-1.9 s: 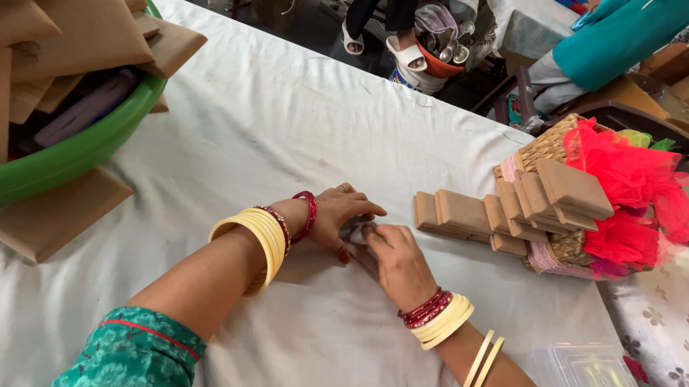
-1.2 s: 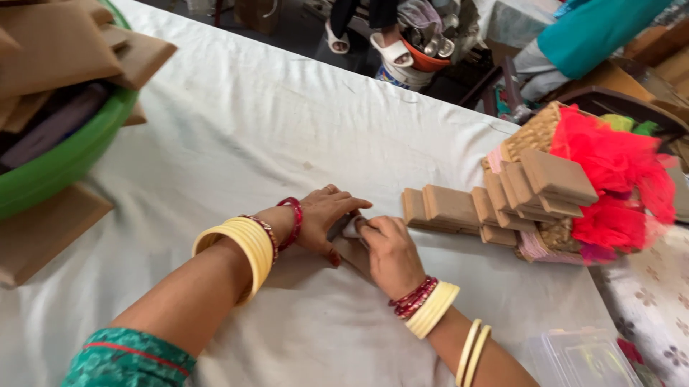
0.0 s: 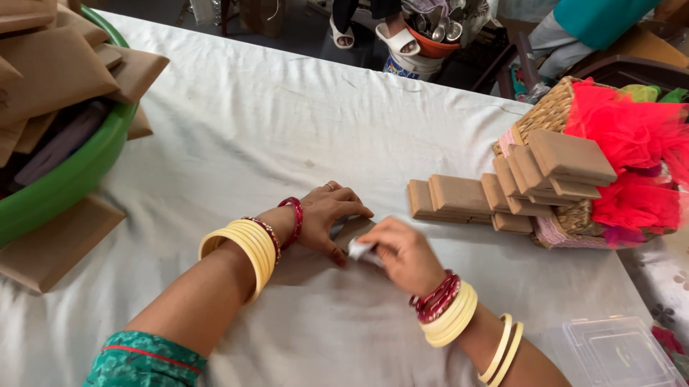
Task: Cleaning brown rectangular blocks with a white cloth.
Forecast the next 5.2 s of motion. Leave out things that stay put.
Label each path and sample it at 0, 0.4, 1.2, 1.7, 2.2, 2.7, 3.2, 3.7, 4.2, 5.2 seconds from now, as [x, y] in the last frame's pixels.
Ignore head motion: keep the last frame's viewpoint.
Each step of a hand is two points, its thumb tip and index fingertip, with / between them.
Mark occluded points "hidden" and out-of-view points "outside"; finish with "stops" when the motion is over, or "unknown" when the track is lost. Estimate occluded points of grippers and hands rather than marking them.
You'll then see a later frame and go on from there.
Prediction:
white cloth: [361, 250] [365, 259] [380, 252] [368, 295] [347, 309] [345, 311] [345, 314] [328, 317] stops
brown rectangular block: [357, 235] [364, 248] [367, 250] [372, 247] [371, 214] [368, 216] [373, 194] [384, 210] [464, 194] [472, 199]
left hand: [339, 263]/[370, 214] [340, 264]/[366, 217] [340, 263]/[366, 216] [343, 262]/[365, 218] [357, 202]/[340, 206] [357, 240]/[353, 193] [347, 216]/[364, 172] [362, 233]/[357, 188] [436, 212]/[434, 168] [393, 163]/[379, 113]
right hand: [381, 248]/[362, 243] [388, 270]/[380, 261] [396, 267]/[395, 259] [369, 289]/[360, 284] [347, 300]/[336, 299] [346, 301]/[334, 301] [344, 305]/[334, 302] [332, 309]/[319, 303] stops

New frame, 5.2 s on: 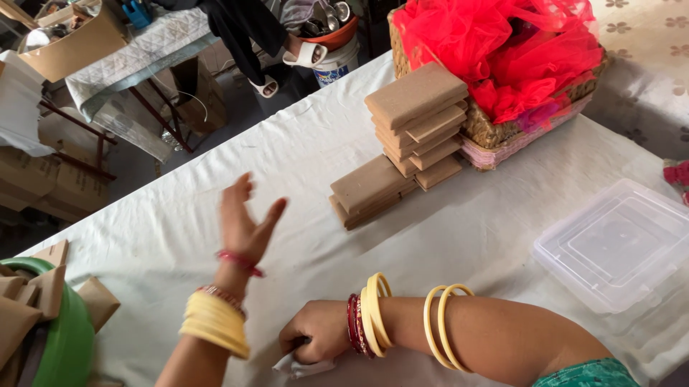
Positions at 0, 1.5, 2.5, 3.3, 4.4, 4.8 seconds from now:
white cloth: [301, 368] [316, 355] [306, 359] [299, 354] [325, 286] [315, 279]
brown rectangular block: hidden hidden outside [306, 277] [315, 292] [319, 282]
left hand: [288, 204]/[250, 174] outside outside [292, 290]/[276, 263] [312, 333]/[305, 275] [310, 332]/[297, 260]
right hand: [299, 358]/[290, 358] [307, 347]/[305, 355] [300, 353]/[297, 355] [301, 343]/[291, 343] [337, 291]/[322, 286] [304, 316]/[283, 314]

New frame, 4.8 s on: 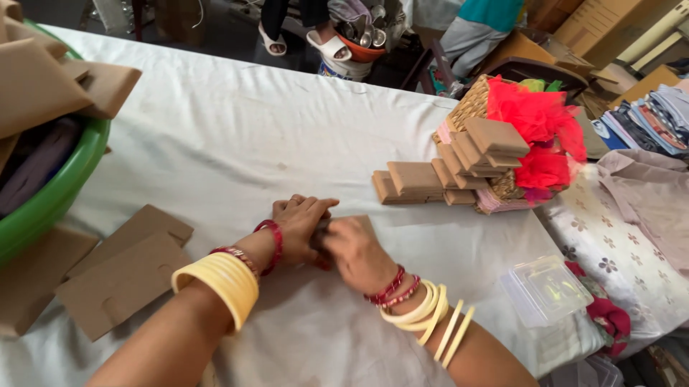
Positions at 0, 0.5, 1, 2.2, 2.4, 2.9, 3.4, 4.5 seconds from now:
white cloth: [357, 223] [349, 210] [348, 209] [333, 241] [330, 247] [322, 260] [388, 256] [377, 257]
brown rectangular block: [353, 228] [340, 235] [340, 234] [337, 229] [331, 242] [345, 233] stops
left hand: [326, 269]/[335, 202] [324, 261]/[339, 192] [328, 262]/[336, 186] [319, 240]/[333, 212] [329, 211]/[334, 195] [335, 222]/[332, 219] [337, 236]/[330, 219] [336, 264]/[334, 217]
right hand: [339, 250]/[321, 241] [361, 225]/[346, 211] [365, 216]/[348, 206] [335, 244]/[346, 199] [351, 236]/[330, 218] [349, 277]/[320, 271] [397, 257]/[379, 260] [392, 265]/[381, 256]

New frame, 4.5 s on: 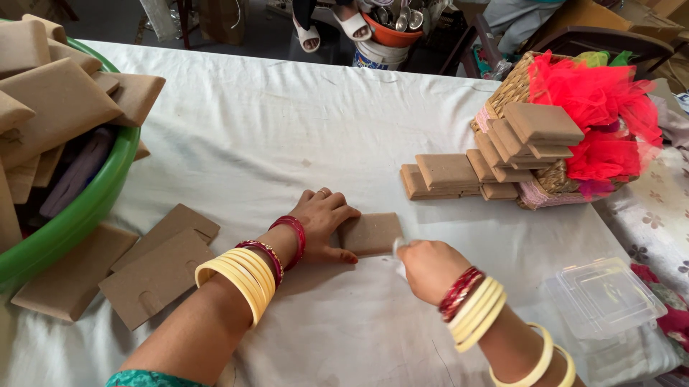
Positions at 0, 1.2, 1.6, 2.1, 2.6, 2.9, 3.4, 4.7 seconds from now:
white cloth: [401, 256] [370, 213] [380, 199] [350, 211] [348, 241] [358, 206] [366, 250] [388, 206]
brown rectangular block: [371, 233] [359, 231] [366, 236] [355, 239] [354, 231] [359, 236] [359, 230] [369, 233]
left hand: [356, 264]/[355, 214] [351, 257]/[348, 211] [349, 267]/[352, 204] [341, 272]/[356, 192] [344, 271]/[355, 192] [345, 268]/[357, 193] stops
right hand: [416, 266]/[405, 255] [389, 214]/[370, 214] [392, 202]/[378, 193] [366, 224]/[342, 218] [371, 243]/[348, 245] [380, 217]/[357, 207] [384, 243]/[370, 246] [395, 203]/[388, 194]

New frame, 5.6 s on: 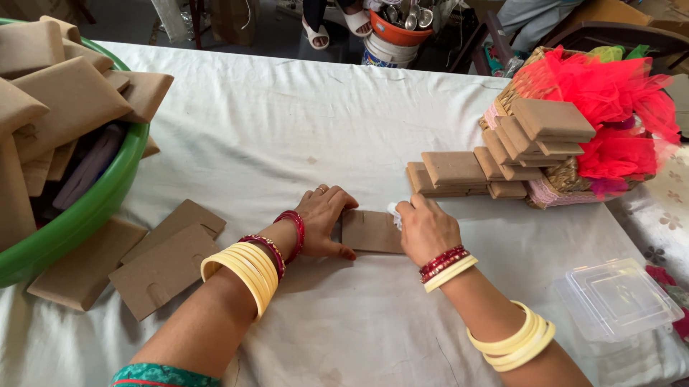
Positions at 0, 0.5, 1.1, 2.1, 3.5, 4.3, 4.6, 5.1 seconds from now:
white cloth: [396, 214] [354, 215] [419, 181] [359, 250] [349, 298] [349, 311] [350, 306] [351, 299]
brown rectangular block: [372, 231] [364, 235] [377, 223] [358, 224] [434, 157] [443, 164] [447, 160] [447, 160]
brown rectangular block: [165, 271] [165, 271] [165, 271] [165, 271] [165, 271] [165, 271] [165, 271] [178, 254]
left hand: [352, 259]/[354, 203] [352, 262]/[358, 201] [355, 212]/[348, 213] [354, 240]/[339, 208] [422, 178]/[406, 143] [433, 182]/[419, 144] [438, 190]/[428, 123] [212, 272]/[190, 209]
right hand: [404, 221]/[399, 213] [373, 226]/[360, 218] [431, 176]/[425, 166] [379, 253]/[355, 258] [366, 303]/[355, 297] [366, 312]/[351, 302] [373, 311]/[355, 300] [375, 301]/[356, 296]

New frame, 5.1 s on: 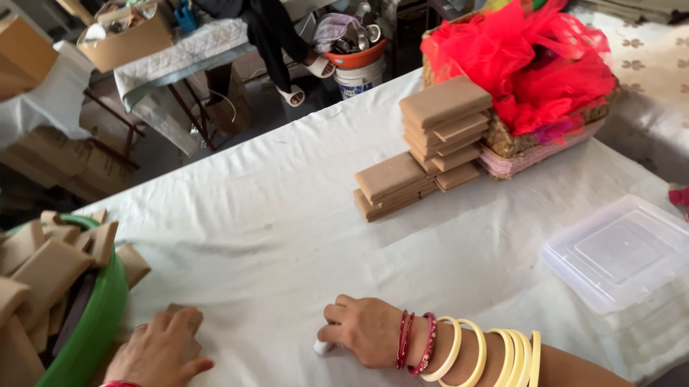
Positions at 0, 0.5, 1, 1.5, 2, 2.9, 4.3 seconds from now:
white cloth: [322, 346] [323, 345] [322, 347] [369, 251] hidden hidden [379, 267]
brown rectangular block: [181, 346] [189, 327] [322, 252] [332, 274] [323, 290] [325, 291] [340, 287]
left hand: [212, 352]/[186, 304] [211, 344]/[180, 288] [333, 267]/[296, 231] [339, 300]/[324, 244] [346, 307]/[325, 240] [342, 314]/[324, 241] [344, 317]/[339, 270]
right hand: [347, 341]/[328, 342] [337, 338]/[325, 337] [344, 342]/[324, 342] [375, 246]/[358, 236] [342, 297]/[317, 291] [336, 282]/[323, 266] [378, 268]/[366, 254]

